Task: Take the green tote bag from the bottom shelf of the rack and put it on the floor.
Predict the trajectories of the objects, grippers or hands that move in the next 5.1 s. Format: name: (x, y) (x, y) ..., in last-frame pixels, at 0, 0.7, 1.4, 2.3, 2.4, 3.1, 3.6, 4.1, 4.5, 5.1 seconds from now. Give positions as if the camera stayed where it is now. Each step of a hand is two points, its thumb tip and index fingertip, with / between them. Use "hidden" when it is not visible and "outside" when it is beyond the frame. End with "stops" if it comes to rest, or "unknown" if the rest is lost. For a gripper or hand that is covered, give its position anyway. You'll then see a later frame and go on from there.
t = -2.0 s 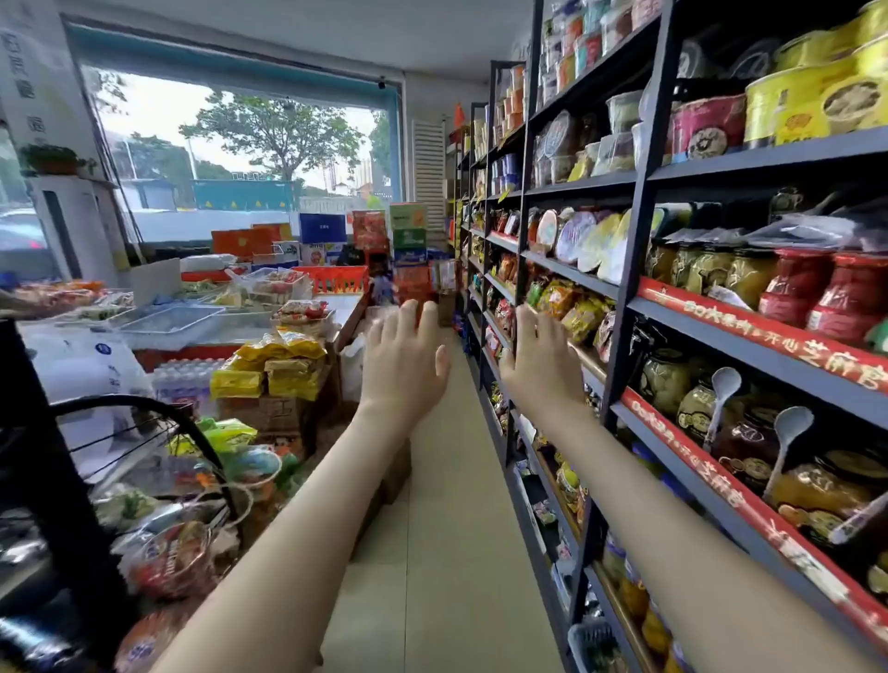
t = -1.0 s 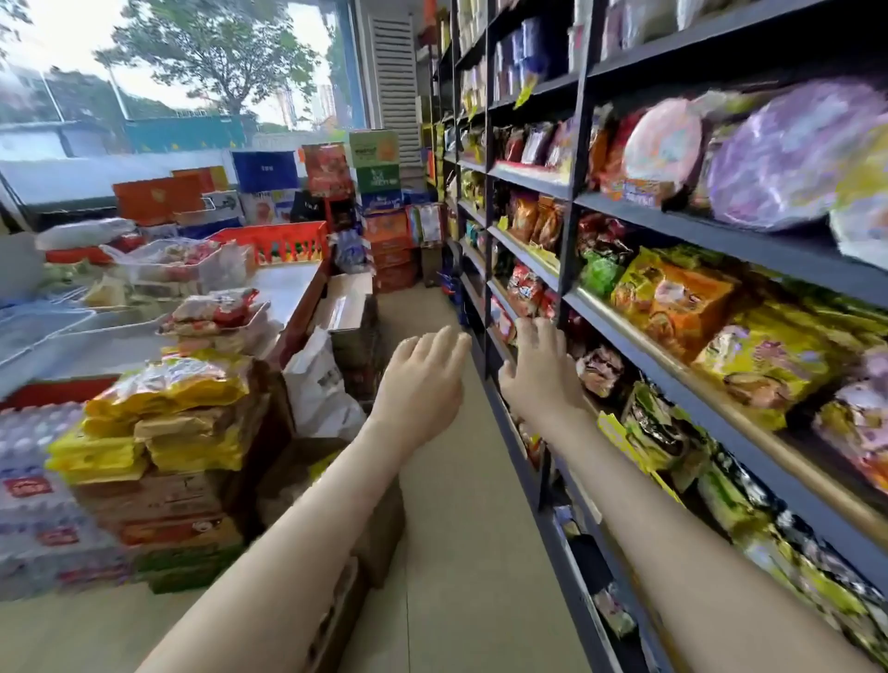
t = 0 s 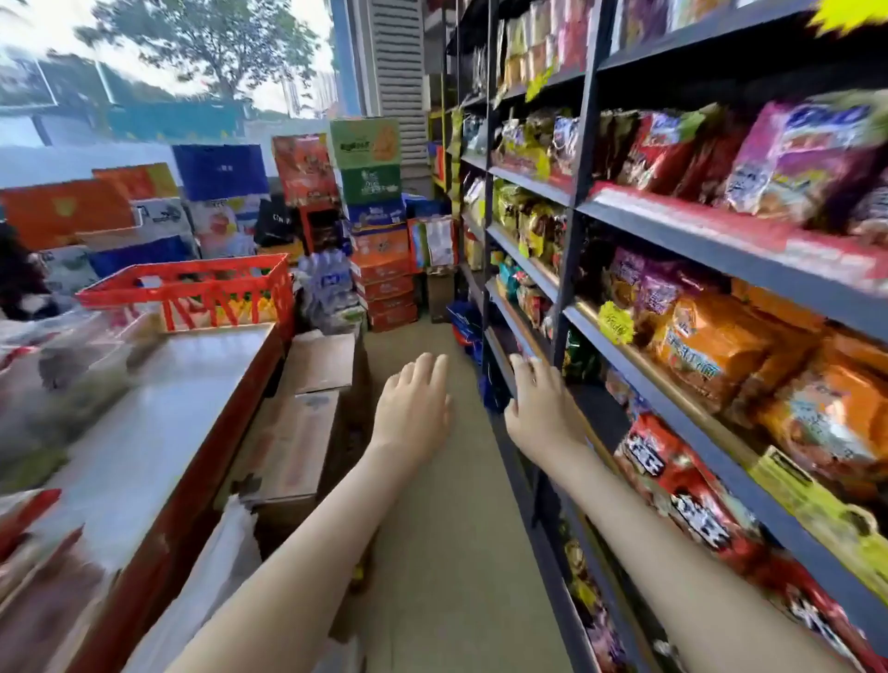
left hand: (450, 396)/(440, 352) (415, 287)/(412, 263) (410, 252)/(410, 241) (421, 222)/(425, 218) (426, 223)/(431, 218) (444, 241)/(451, 240) (445, 277)/(452, 278) (462, 316)/(471, 312) (462, 324)/(471, 321) (464, 322)/(472, 320)
right hand: (516, 394)/(515, 350) (444, 275)/(443, 257) (433, 243)/(435, 234) (436, 232)/(441, 226) (439, 234)/(445, 229) (448, 254)/(457, 251) (446, 292)/(456, 291) (461, 331)/(475, 325) (461, 340)/(471, 336) (468, 334)/(476, 329)

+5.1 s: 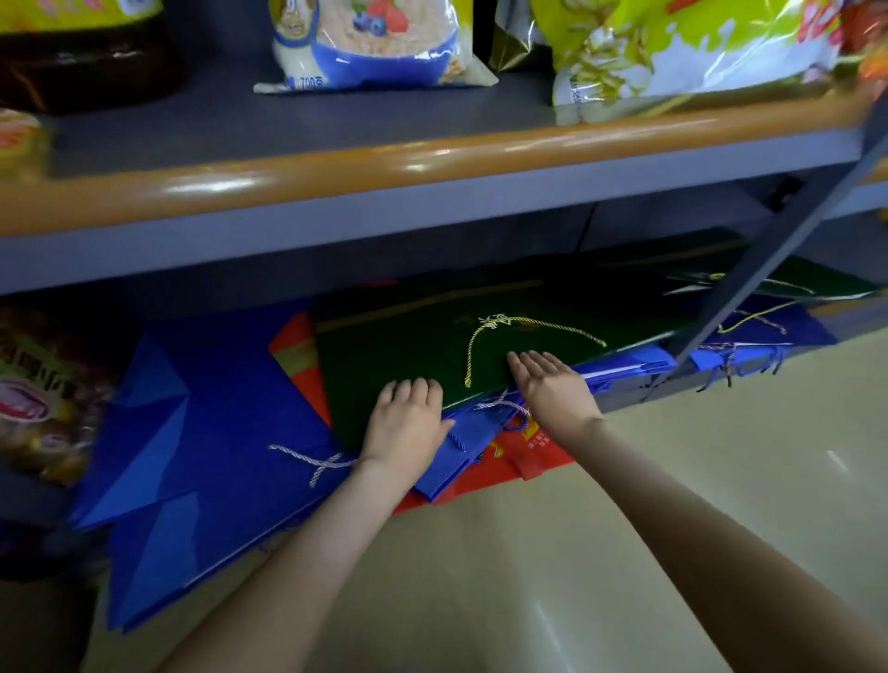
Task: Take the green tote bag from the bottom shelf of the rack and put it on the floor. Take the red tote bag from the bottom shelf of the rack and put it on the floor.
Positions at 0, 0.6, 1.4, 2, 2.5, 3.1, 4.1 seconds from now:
green tote bag with gold stripe: (479, 340) (533, 395) (647, 517) (849, 579) (723, 569) stops
red tote bag with gold band: (300, 361) (300, 361) (300, 361) (300, 361) (300, 361) (373, 375) (552, 503)
left hand: (451, 407)/(432, 365) (592, 488)/(583, 408) outside outside (563, 488)/(575, 451) (426, 454)/(381, 413) (505, 626)/(522, 614)
right hand: (532, 388)/(520, 343) (647, 453)/(598, 402) outside/(850, 495) outside (767, 587)/(719, 510) (513, 423)/(507, 368) (614, 595)/(607, 608)

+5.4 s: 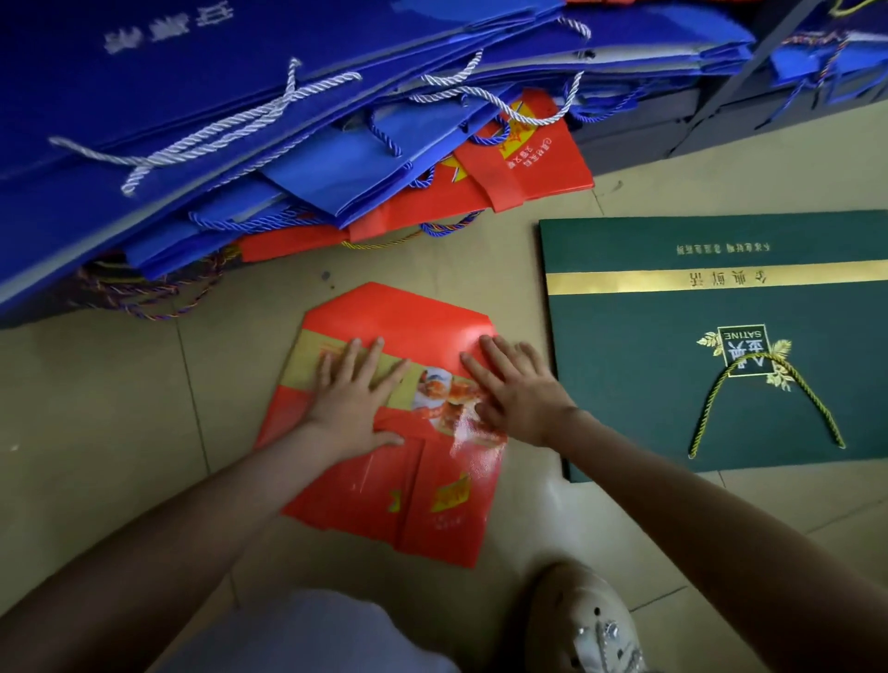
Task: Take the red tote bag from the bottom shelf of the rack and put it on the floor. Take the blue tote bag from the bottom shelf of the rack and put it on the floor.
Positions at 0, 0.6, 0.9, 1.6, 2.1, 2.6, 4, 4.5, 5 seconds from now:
red tote bag with gold band: (391, 420) (367, 409) stops
blue tote bag with white lettering: (180, 62) (180, 62) (183, 63) (322, 92) (549, 58) (661, 93) (866, 218) (807, 330) (809, 347)
left hand: (407, 434)/(405, 351) (282, 112)/(259, 15) (290, 186)/(214, 109) (384, 157)/(408, 96) (382, 228)/(428, 130) (562, 255)/(623, 224) (759, 357)/outside (687, 425)/(736, 389) (610, 315)/(698, 266)
right hand: (478, 404)/(472, 358) (391, 100)/outside (382, 126)/(388, 60) (557, 136)/(495, 33) (795, 86)/(729, 44) outside/(885, 86) outside (840, 461)/(818, 388) (756, 338)/(769, 269)

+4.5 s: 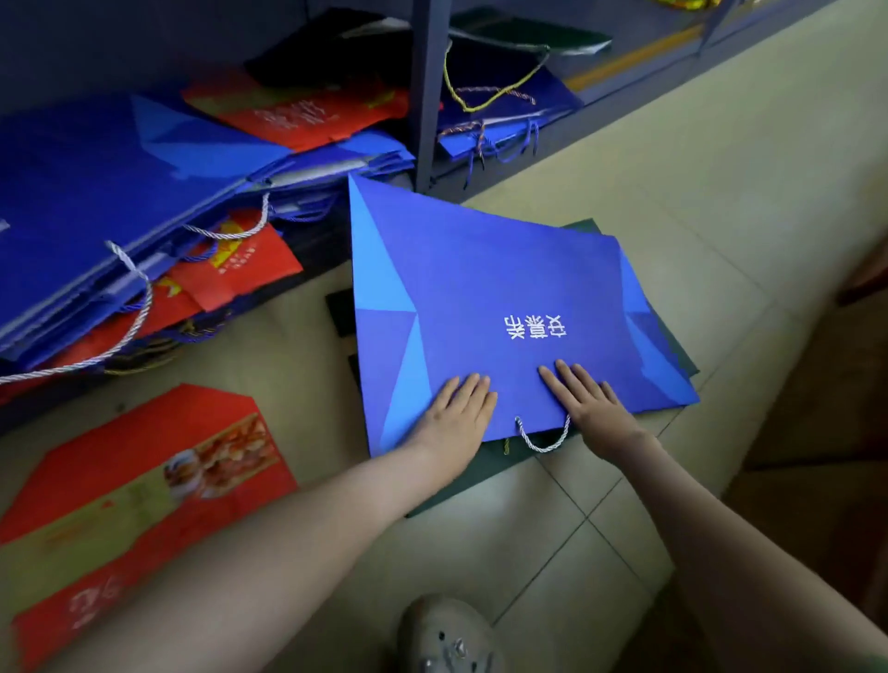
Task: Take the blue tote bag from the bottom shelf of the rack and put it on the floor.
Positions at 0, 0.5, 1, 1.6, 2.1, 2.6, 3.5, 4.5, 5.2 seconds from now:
blue tote bag with white lettering: (90, 208) (90, 208) outside outside (89, 277) (242, 346) (215, 353) (484, 365) (449, 374)
left hand: (465, 426)/(491, 383) (344, 360)/(393, 302) (66, 331)/(16, 225) (154, 386)/(177, 302) (252, 363)/(259, 333) (365, 488)/(359, 358) (326, 492)/(313, 366) (362, 417)/(361, 409) (293, 394)/(321, 339)
right hand: (597, 410)/(554, 361) (493, 339)/(483, 285) (234, 156)/(284, 143) (257, 225)/(254, 207) (345, 363)/(335, 215) (500, 327)/(437, 286) (443, 392)/(368, 347) (511, 437)/(497, 376) (452, 377)/(414, 318)

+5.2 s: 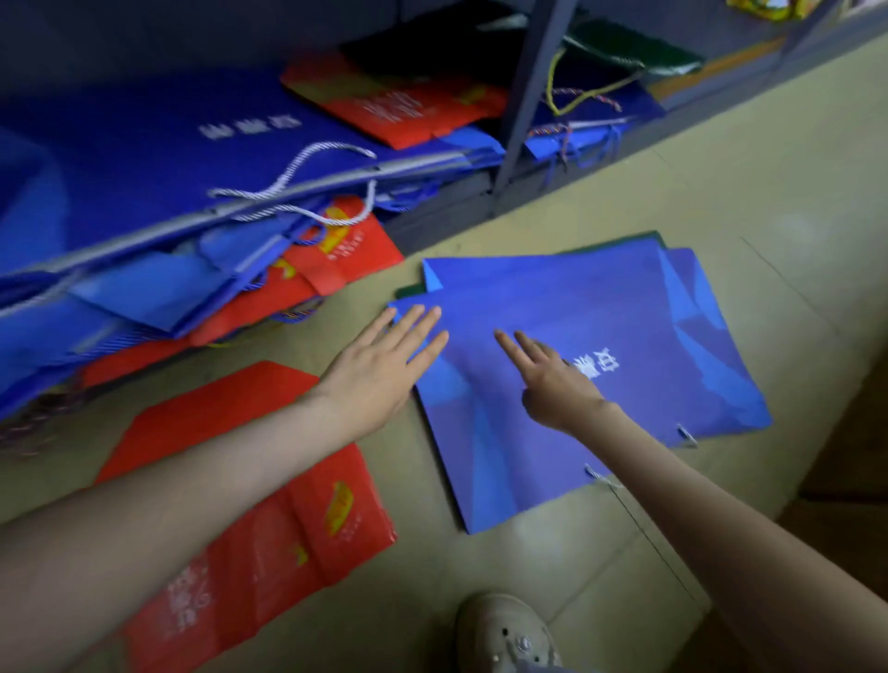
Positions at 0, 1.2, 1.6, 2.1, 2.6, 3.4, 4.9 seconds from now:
blue tote bag with white lettering: (229, 146) (122, 127) (195, 224) (312, 308) (450, 371) (585, 379) (586, 436)
left hand: (393, 386)/(421, 336) outside (121, 349)/(170, 303) (307, 438)/(317, 387) (442, 575)/(466, 461) (465, 487)/(480, 464) (54, 309)/(63, 258)
right hand: (535, 385)/(504, 323) (316, 196)/(270, 153) (364, 290)/(317, 254) (490, 359)/(422, 320) (616, 413)/(553, 377) (688, 462)/(665, 393) (186, 214)/(266, 202)

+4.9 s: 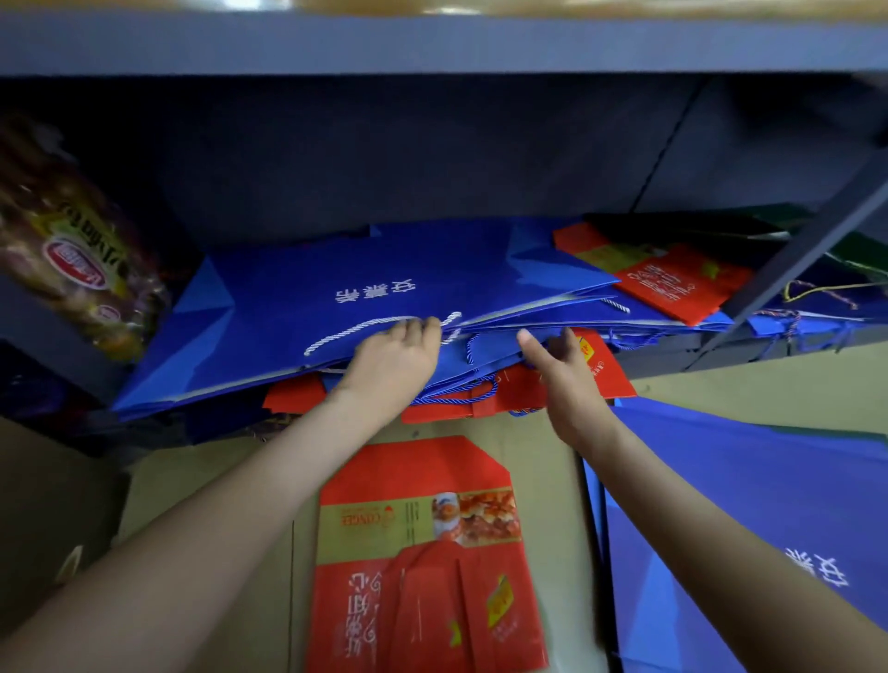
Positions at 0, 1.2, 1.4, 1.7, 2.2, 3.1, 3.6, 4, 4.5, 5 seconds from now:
blue tote bag with white lettering: (372, 298) (628, 421) (640, 444) (614, 425) (673, 460) (833, 555) (802, 564) (776, 549) stops
left hand: (400, 364)/(415, 332) (658, 527)/(676, 473) (687, 545)/(675, 513) (627, 514)/(625, 481) (661, 529)/(686, 494) (721, 588)/(702, 567) (621, 610)/(667, 583) (510, 398)/(523, 353) (466, 366)/(432, 321) (429, 378)/(364, 344)
right hand: (515, 328)/(542, 323) (769, 491)/(725, 437) (804, 518)/(759, 465) (754, 509)/(705, 459) (859, 584)/(797, 504) outside/(839, 605) outside/(745, 604) (660, 437)/(649, 374) (567, 364)/(560, 305) (568, 379)/(566, 329)

